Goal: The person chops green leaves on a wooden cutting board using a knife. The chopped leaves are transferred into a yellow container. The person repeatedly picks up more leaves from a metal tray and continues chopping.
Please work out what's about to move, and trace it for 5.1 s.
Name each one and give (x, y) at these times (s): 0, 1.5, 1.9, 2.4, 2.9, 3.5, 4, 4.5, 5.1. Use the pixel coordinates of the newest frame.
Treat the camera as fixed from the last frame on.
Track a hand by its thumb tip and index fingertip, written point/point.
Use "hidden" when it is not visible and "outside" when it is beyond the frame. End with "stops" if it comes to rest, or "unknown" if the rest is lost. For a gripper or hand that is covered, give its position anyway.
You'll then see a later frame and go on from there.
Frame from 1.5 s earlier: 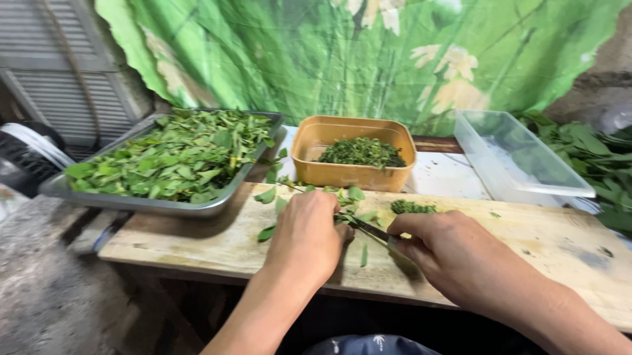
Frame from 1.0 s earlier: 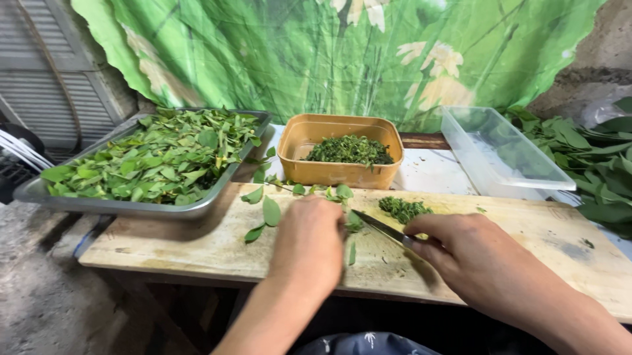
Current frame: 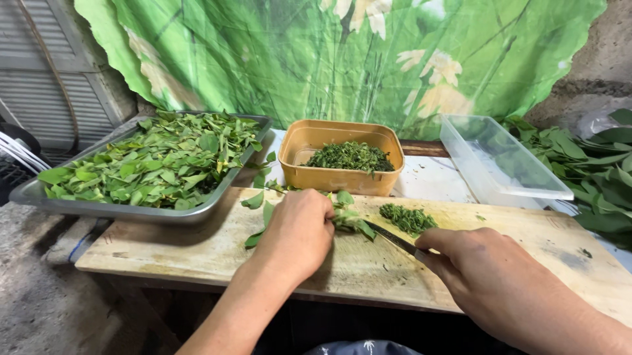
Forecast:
small kitchen knife: (400, 243) (407, 241) (410, 246) (405, 244) (411, 234) (398, 230) (405, 231) (400, 230) (401, 236)
handful of green leaves: (347, 217) (371, 227) (373, 226) (376, 227) (376, 225) (371, 218) stops
left hand: (326, 225)/(328, 226) (366, 226)/(362, 226) (366, 228)/(352, 221) (361, 228)/(359, 231) (354, 225)/(362, 231) (360, 219)/(357, 222) (353, 213)/(360, 225) (354, 216)/(360, 224) (361, 211)/(364, 221)
right hand: (423, 256)/(423, 252) (426, 252)/(422, 242) (430, 257)/(425, 252) (428, 268)/(428, 259) (437, 254)/(433, 243) (412, 241)/(416, 250) (421, 245)/(419, 233) (417, 246)/(419, 246) (414, 260)/(420, 255)

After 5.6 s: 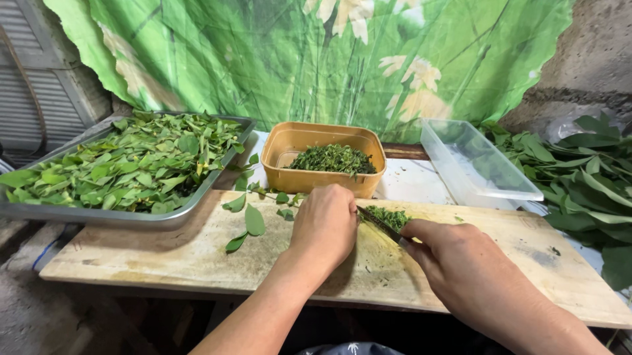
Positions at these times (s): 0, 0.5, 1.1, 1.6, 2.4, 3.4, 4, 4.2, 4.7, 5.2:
right hand: (405, 247)/(402, 240) (390, 249)/(398, 245) (401, 247)/(399, 244) (398, 247)/(397, 250) (395, 254)/(401, 257) (398, 246)/(398, 244) (406, 237)/(405, 234) (402, 244)/(401, 244) (414, 242)/(410, 244) (399, 240)/(396, 236)

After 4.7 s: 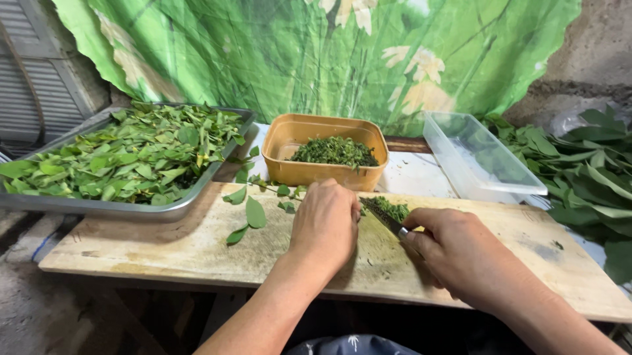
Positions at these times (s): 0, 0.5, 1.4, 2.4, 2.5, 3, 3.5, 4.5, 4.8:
right hand: (415, 243)/(411, 245) (400, 241)/(397, 236) (395, 242)/(399, 241) (394, 235)/(393, 230) (393, 238)/(397, 236) (394, 239)/(399, 238) (398, 235)/(398, 239) (391, 245)/(397, 242) (396, 239)/(399, 248)

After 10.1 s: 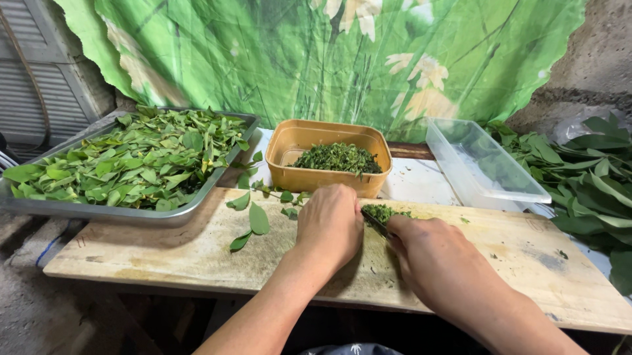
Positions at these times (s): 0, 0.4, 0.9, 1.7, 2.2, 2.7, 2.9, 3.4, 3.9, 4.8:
left hand: (349, 211)/(346, 221) (345, 209)/(348, 214) (343, 216)/(348, 221) (347, 214)/(348, 223) (343, 214)/(349, 221) (345, 217)/(350, 220) (341, 227)/(350, 223) (344, 208)/(347, 220) (348, 213)/(352, 222) (341, 211)/(347, 218)
right hand: (386, 242)/(395, 242) (398, 240)/(401, 242) (387, 238)/(385, 231) (387, 245)/(392, 238) (390, 240)/(391, 234) (380, 241)/(387, 235) (392, 238)/(393, 230) (396, 244)/(396, 248) (403, 239)/(406, 240) (393, 235)/(397, 225)

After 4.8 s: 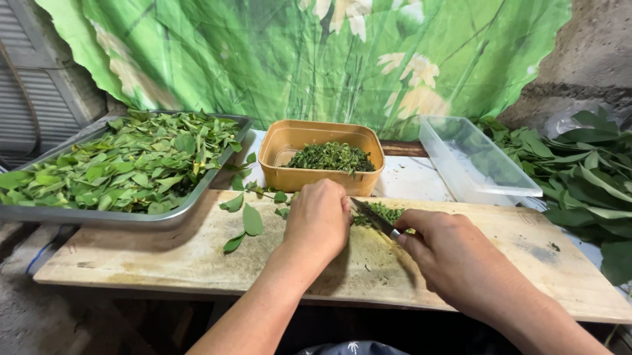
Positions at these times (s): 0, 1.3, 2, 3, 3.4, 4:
small kitchen knife: (381, 223) (362, 216) (307, 226) (334, 226) (317, 214) (356, 205)
handful of green leaves: (354, 217) (335, 236) stops
thin leafy sprig: (278, 196) (278, 196) (278, 196) (278, 196) (284, 198) (299, 197)
left hand: (338, 210)/(344, 216) (254, 194)/(248, 199) (237, 192)/(242, 193) (240, 207)/(235, 201) (256, 202)/(250, 181) (274, 193)/(285, 191)
right hand: (390, 233)/(394, 223) (379, 229)/(374, 219) (326, 237)/(325, 231) (358, 242)/(356, 236) (335, 221)/(336, 224) (373, 212)/(373, 212)

